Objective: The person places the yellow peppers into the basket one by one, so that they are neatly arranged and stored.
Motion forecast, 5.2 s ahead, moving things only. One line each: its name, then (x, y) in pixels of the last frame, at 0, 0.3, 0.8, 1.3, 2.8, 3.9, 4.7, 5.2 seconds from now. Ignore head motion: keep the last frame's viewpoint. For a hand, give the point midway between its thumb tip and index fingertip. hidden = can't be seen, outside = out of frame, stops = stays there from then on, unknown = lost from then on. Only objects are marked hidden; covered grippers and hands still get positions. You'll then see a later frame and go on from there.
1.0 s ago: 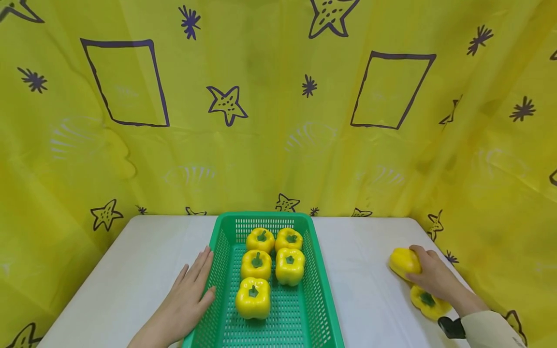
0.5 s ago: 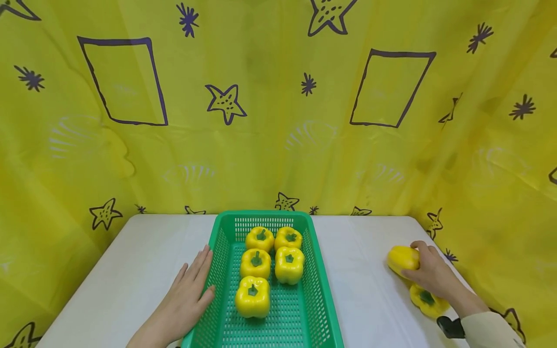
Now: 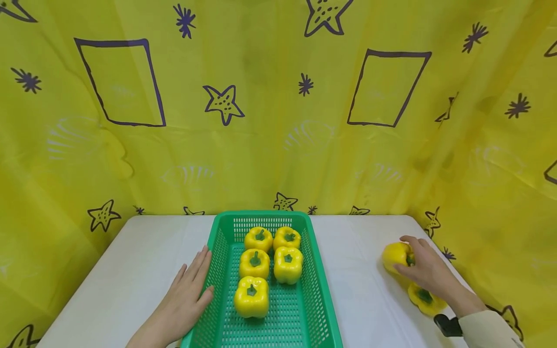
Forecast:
yellow bell pepper: (398, 258) (397, 261) (395, 266) (394, 269) (366, 261) (336, 259) (306, 271) (294, 288)
right hand: (402, 255) (399, 257) (394, 259) (391, 264) (363, 264) (336, 263) (304, 277) (291, 293)

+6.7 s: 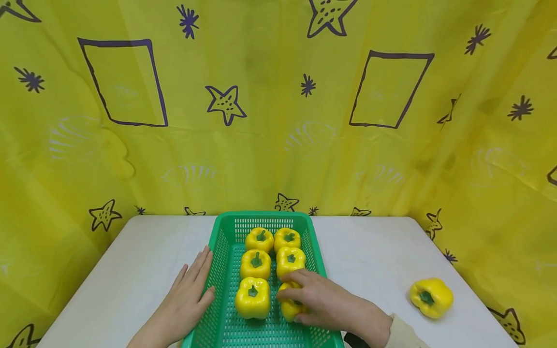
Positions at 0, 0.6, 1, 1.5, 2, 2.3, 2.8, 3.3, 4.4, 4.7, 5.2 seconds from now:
yellow bell pepper: (431, 298) (431, 298) (431, 298) (431, 298) (431, 298) (431, 298) (427, 297) (427, 295) (414, 289) (410, 293) (411, 293)
right hand: (290, 312) (302, 293) (319, 285) (350, 281) (381, 286) (397, 289) (416, 293) (421, 296) (408, 285) stops

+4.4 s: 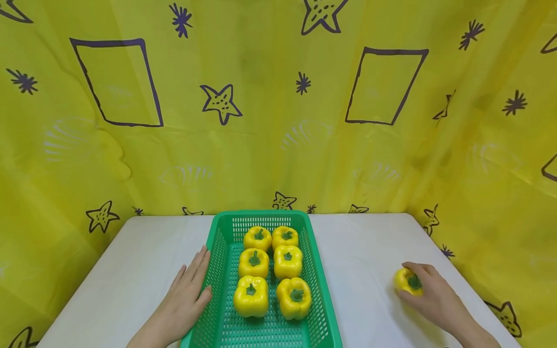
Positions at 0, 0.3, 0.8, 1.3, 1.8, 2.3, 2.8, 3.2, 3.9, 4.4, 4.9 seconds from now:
yellow bell pepper: (409, 284) (406, 288) (406, 287) (401, 285) (389, 279) (374, 272) (357, 269) (338, 272) (310, 286) (289, 304) (278, 320)
right hand: (406, 280) (406, 278) (405, 280) (398, 279) (386, 273) (373, 267) (356, 265) (337, 268) (307, 283) (288, 305) (274, 324)

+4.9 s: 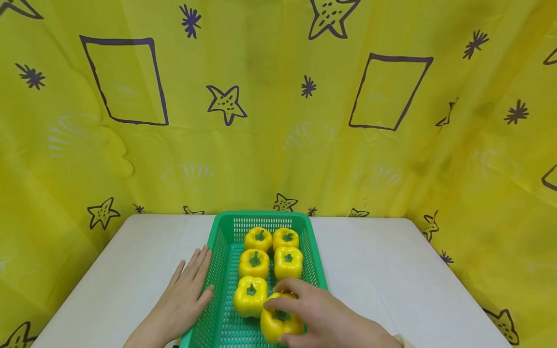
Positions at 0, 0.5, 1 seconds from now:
yellow bell pepper: (281, 319) (279, 331) hidden
right hand: (275, 324) (270, 345) unknown

